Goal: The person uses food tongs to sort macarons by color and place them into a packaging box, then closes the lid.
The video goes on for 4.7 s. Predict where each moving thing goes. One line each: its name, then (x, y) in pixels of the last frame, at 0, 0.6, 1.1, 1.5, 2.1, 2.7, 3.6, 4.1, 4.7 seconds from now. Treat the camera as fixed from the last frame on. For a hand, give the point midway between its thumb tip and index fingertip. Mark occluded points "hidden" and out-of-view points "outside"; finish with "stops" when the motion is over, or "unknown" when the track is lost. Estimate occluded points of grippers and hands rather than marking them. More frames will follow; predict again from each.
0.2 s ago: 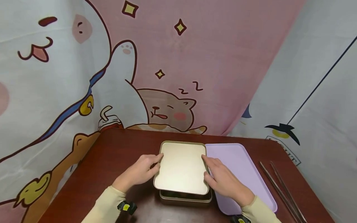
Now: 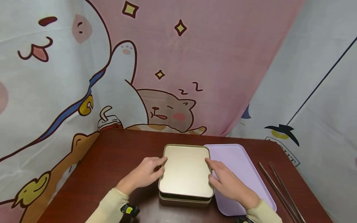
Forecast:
gold square tin lid: (186, 171) (191, 168) (191, 161) (187, 169) (185, 173) (186, 175) stops
left hand: (170, 163) (170, 165) (173, 160) (175, 158) (172, 160) (171, 160) (170, 161) (180, 158) (181, 160)
right hand: (211, 166) (217, 168) (217, 163) (211, 159) (208, 166) (209, 168) (210, 168) (202, 162) (199, 163)

